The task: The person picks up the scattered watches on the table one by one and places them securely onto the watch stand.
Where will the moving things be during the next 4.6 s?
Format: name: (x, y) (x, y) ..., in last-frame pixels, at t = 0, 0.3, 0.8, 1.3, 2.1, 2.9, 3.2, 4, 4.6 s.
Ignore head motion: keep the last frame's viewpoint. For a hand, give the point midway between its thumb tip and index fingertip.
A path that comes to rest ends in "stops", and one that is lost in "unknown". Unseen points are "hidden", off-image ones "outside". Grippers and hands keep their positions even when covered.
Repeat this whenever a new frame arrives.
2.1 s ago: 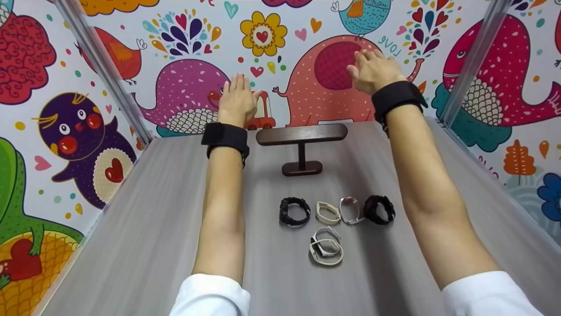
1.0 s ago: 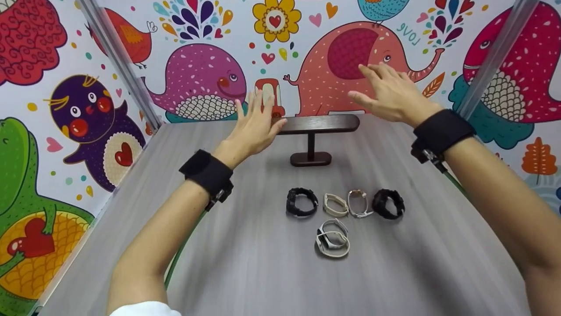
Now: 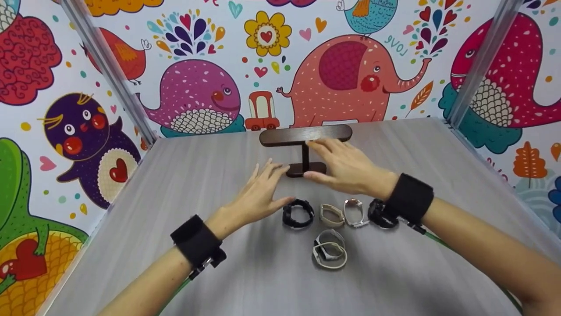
black round-faced watch: (297, 214) (297, 214) (297, 214) (297, 211) (296, 212) (299, 176) (307, 165) (318, 171) (301, 164)
left hand: (292, 186) (292, 196) (293, 209) (293, 213) (294, 213) (297, 180) (308, 169) (320, 173) (302, 167)
right hand: (306, 162) (298, 179) (295, 201) (294, 213) (293, 217) (301, 183) (310, 169) (320, 172) (317, 161)

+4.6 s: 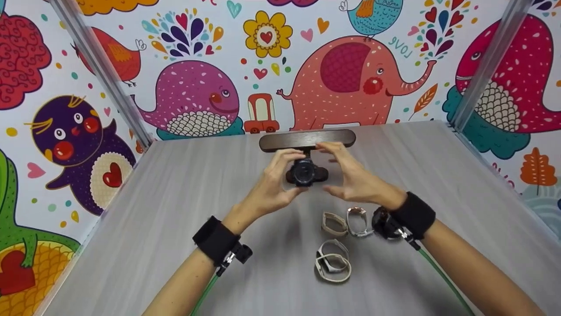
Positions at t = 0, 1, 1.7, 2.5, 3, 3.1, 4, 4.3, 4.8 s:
black round-faced watch: (303, 173) (253, 140) (275, 141) (283, 141) (293, 140) (295, 141) (300, 140) stops
left hand: (305, 176) (255, 146) (277, 147) (286, 147) (296, 147) (299, 147) (302, 145) (302, 140) (332, 157)
right hand: (320, 170) (344, 141) (343, 143) (343, 142) (343, 142) (342, 143) (342, 142) (343, 140) (360, 151)

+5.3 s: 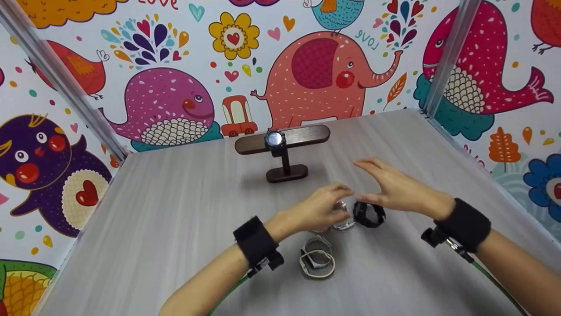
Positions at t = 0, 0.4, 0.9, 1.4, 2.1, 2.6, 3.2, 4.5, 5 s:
black round-faced watch: (369, 213) (369, 213) (366, 213) (360, 197) (340, 179) (336, 182) (336, 170) (334, 126) (324, 132)
left hand: (351, 207) (360, 222) (360, 228) (349, 206) (336, 180) (334, 183) (305, 171) (251, 145) (251, 147)
right hand: (354, 183) (363, 211) (362, 218) (358, 203) (334, 184) (333, 186) (333, 175) (332, 132) (321, 137)

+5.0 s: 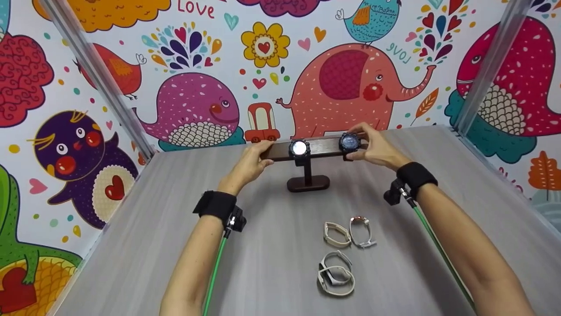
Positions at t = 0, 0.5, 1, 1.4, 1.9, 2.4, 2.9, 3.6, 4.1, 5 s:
black round-faced watch: (350, 144) (347, 145) (337, 145) (328, 146) (321, 147) stops
left hand: (274, 155) (275, 155) (274, 155) (275, 155) (274, 155) (274, 155) (275, 153) (314, 222) (321, 275) (318, 289)
right hand: (346, 149) (345, 150) (337, 152) (327, 153) (321, 155) (319, 156) (319, 148) (329, 221) (325, 278) (328, 284)

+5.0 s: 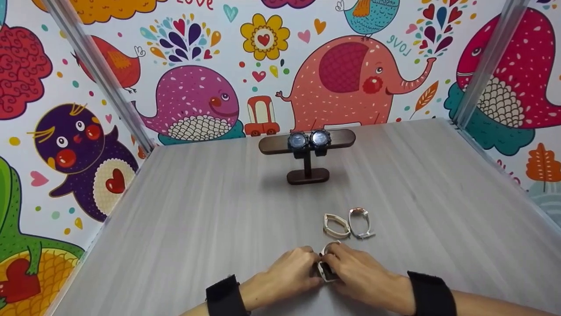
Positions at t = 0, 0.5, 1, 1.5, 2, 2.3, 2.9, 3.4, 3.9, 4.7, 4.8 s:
cream watch with white dial: (327, 268) (335, 242) (333, 184) (331, 183) (331, 183) (335, 176) (370, 139) (354, 131) (350, 135) (347, 137) (346, 137)
left hand: (318, 278) (329, 249) (335, 191) (332, 187) (332, 188) (323, 182) (273, 158) (274, 146) stops
right hand: (328, 273) (335, 250) (333, 193) (327, 189) (328, 190) (334, 183) (367, 146) (352, 138) (347, 141) (341, 144) (341, 143)

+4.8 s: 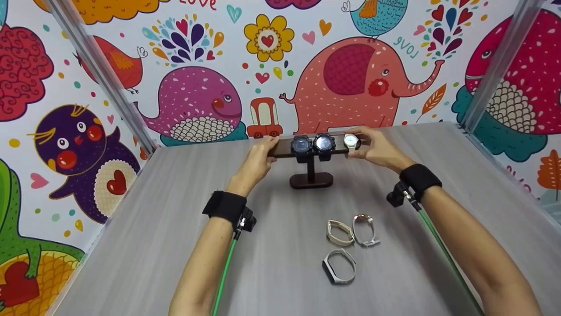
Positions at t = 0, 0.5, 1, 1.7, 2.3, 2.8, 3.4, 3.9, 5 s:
gray fitness band with black screen: (339, 266) (339, 266) (339, 266) (339, 266) (339, 266) (339, 266) (339, 268) (337, 270) (344, 197)
left hand: (277, 151) (277, 150) (277, 151) (278, 152) (312, 209) (324, 266) (325, 279) (326, 274) (348, 205)
right hand: (345, 148) (340, 148) (334, 148) (344, 151) (340, 237) (338, 274) (337, 275) (335, 273) (343, 202)

